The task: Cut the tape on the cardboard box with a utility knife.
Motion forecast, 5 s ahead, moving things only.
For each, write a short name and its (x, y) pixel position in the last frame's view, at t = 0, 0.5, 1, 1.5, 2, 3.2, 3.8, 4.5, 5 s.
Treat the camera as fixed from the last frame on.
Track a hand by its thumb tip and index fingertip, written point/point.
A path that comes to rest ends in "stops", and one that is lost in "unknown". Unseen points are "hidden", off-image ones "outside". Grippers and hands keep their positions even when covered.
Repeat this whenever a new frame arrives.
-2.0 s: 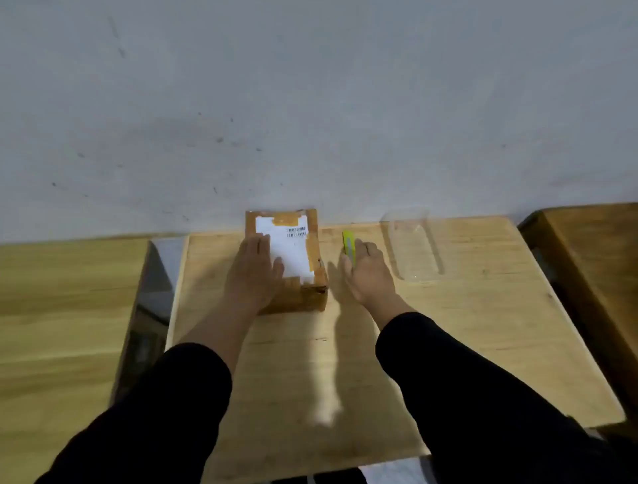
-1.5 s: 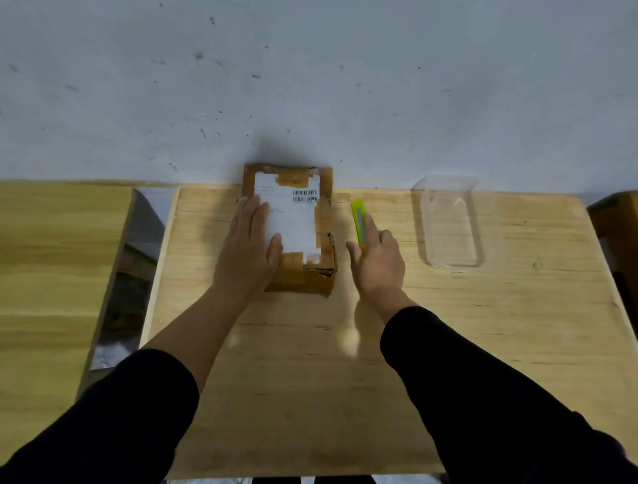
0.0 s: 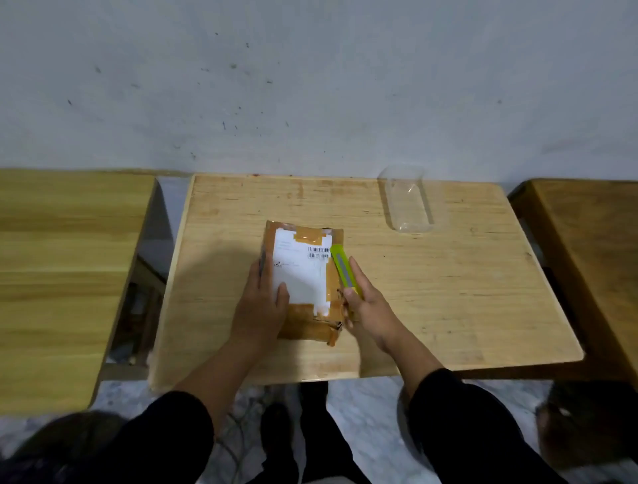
cardboard box with white label: (302, 280) (301, 281) (309, 276) (312, 272) (315, 274) (309, 281) (301, 283) stops
green and yellow utility knife: (344, 269) (338, 266) (331, 220) (327, 213) (329, 212) (365, 228) (363, 289) (355, 301) (355, 307)
left hand: (284, 284)/(268, 252) (283, 285)/(268, 252) (291, 254)/(271, 223) (296, 251)/(272, 225) (298, 249)/(273, 223) (295, 251)/(274, 221) (290, 273)/(270, 239) stops
right hand: (345, 290)/(351, 258) (343, 274)/(344, 256) (343, 220)/(331, 210) (341, 209)/(325, 206) (340, 204)/(323, 206) (377, 231)/(366, 220) (374, 297)/(372, 280) (366, 308)/(362, 292) (366, 310)/(362, 294)

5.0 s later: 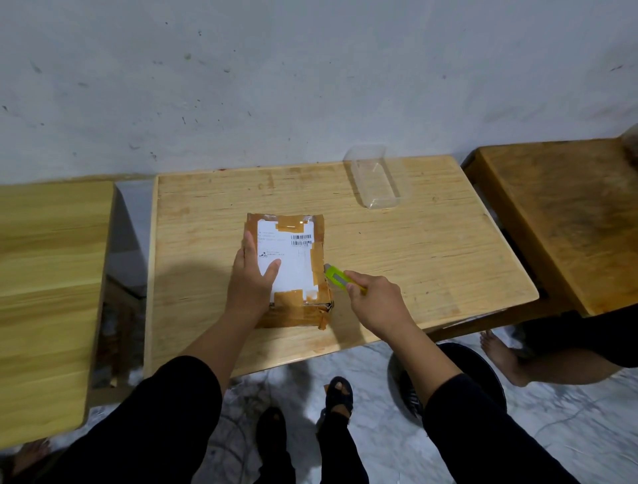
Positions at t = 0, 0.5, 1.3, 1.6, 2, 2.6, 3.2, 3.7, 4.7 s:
green and yellow utility knife: (341, 279) (341, 285) (316, 291) (303, 298) (299, 300) (334, 304) (323, 261) (331, 274) (347, 235)
right hand: (352, 280)/(345, 267) (353, 287)/(346, 271) (336, 294)/(318, 279) (320, 296)/(297, 286) (313, 295)/(289, 287) (349, 298)/(324, 292) (322, 270)/(323, 260) (336, 289)/(331, 259) (352, 252)/(354, 228)

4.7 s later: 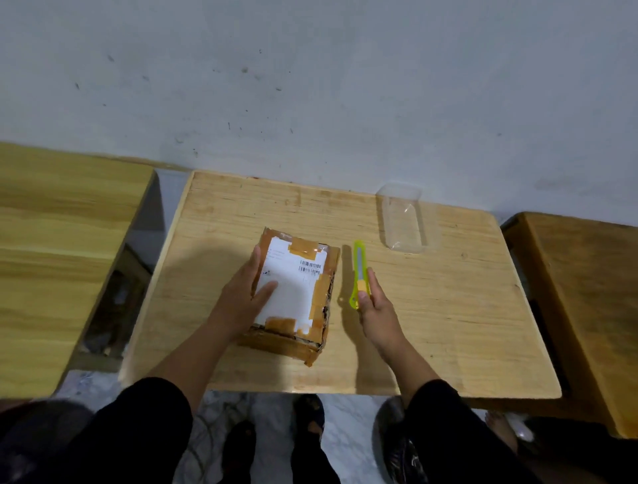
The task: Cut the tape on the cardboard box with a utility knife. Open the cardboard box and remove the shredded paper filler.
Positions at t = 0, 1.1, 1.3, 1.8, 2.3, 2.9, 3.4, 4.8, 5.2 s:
cardboard box with white label: (292, 293) (289, 291) (294, 286) (290, 300) (289, 302) (295, 267) (298, 275) stops
green and yellow utility knife: (359, 272) (346, 232) stops
left hand: (275, 278)/(256, 241) (268, 309)/(249, 277) (260, 287)/(249, 265) (255, 309)/(245, 278) (265, 338)/(246, 284) (287, 308)/(267, 257) (293, 315)/(275, 281) (290, 311)/(278, 253) (293, 319)/(280, 258)
right hand: (360, 291)/(368, 266) (331, 248)/(323, 242) (349, 270)/(344, 258) (324, 336)/(348, 311) (338, 287)/(352, 271) (304, 281)/(318, 246) (301, 330)/(302, 262) (290, 312)/(294, 250) (284, 318)/(290, 259)

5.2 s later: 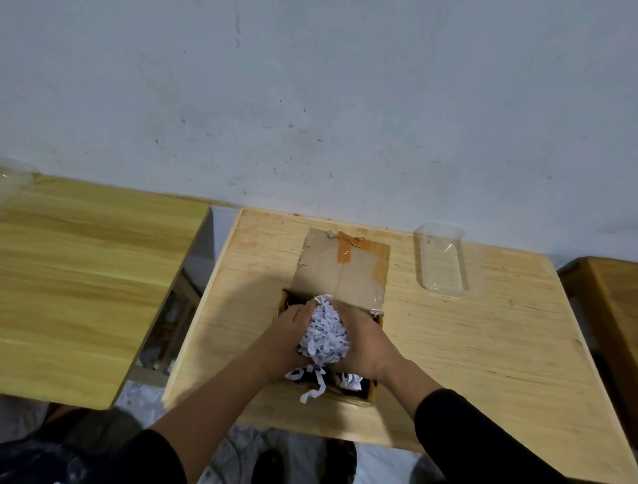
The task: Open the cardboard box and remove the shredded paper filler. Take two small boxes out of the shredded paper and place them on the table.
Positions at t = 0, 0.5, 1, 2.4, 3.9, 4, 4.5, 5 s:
bunch of white shredded paper: (325, 336) (336, 312) (460, 291) (454, 330) (416, 322) stops
small narrow brown box: hidden hidden hidden hidden (479, 352) (481, 354) (505, 353) (527, 305)
left hand: (322, 360)/(313, 296) (338, 342)/(329, 272) (447, 322)/(463, 240) (482, 371)/(487, 354) (456, 353)/(443, 336) (455, 352)/(443, 336) (452, 352)/(442, 344) (454, 353)/(443, 341)
right hand: (313, 358)/(322, 298) (325, 347)/(334, 279) (457, 331)/(469, 253) (485, 337)/(482, 309) (490, 364)/(489, 347) (494, 365)/(494, 346) (520, 370)/(524, 351) (538, 323)/(548, 316)

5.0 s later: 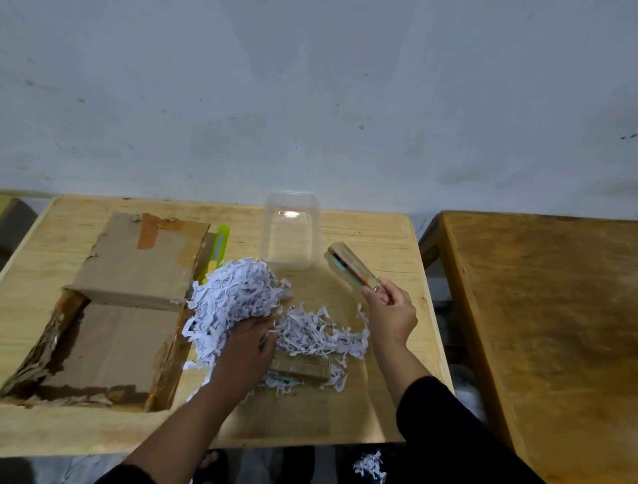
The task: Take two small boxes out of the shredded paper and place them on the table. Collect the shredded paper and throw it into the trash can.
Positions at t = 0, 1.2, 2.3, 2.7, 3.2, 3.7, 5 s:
bunch of white shredded paper: (237, 304) (237, 304) (237, 304) (237, 304) (272, 333) (276, 347) (436, 436)
small narrow brown box: (354, 269) (355, 231) stops
small narrow brown box: (299, 367) (295, 365) (361, 263) (352, 253) stops
left hand: (275, 332)/(276, 320) (289, 379)/(283, 342) (290, 379)/(286, 343) (292, 380)/(290, 344) (274, 345)/(252, 293) (278, 385)/(268, 320) outside/(464, 457)
right hand: (366, 287)/(380, 278) (300, 376)/(306, 349) (364, 276)/(374, 276) (365, 276)/(375, 275) (310, 380)/(328, 302) (280, 373)/(282, 307) outside/(484, 471)

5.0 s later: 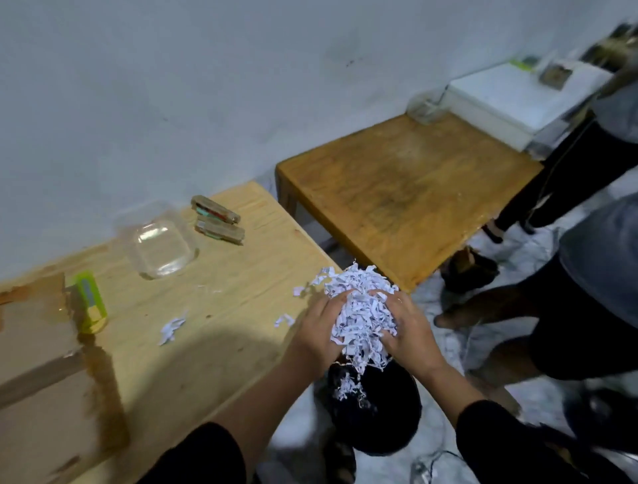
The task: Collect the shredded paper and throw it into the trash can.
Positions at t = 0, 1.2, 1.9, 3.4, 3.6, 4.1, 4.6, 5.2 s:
bunch of white shredded paper: (361, 317) (358, 399) stops
small clump of white paper scraps: (171, 329) (171, 329) (171, 329) (266, 320) (263, 316) (332, 316) (382, 360) hidden
left hand: (345, 333)/(351, 288) (396, 332)/(381, 317) (222, 362)/(174, 368) (240, 350)/(217, 331) (240, 351)/(219, 332) (305, 326)/(287, 309) (310, 323)/(289, 307) (302, 328)/(289, 318)
right hand: (382, 330)/(369, 291) (414, 326)/(414, 309) (281, 338)/(300, 286) (251, 337)/(257, 280) (254, 324)/(257, 304) (329, 310)/(324, 308) (382, 360)/(384, 340) (339, 301)/(335, 275)

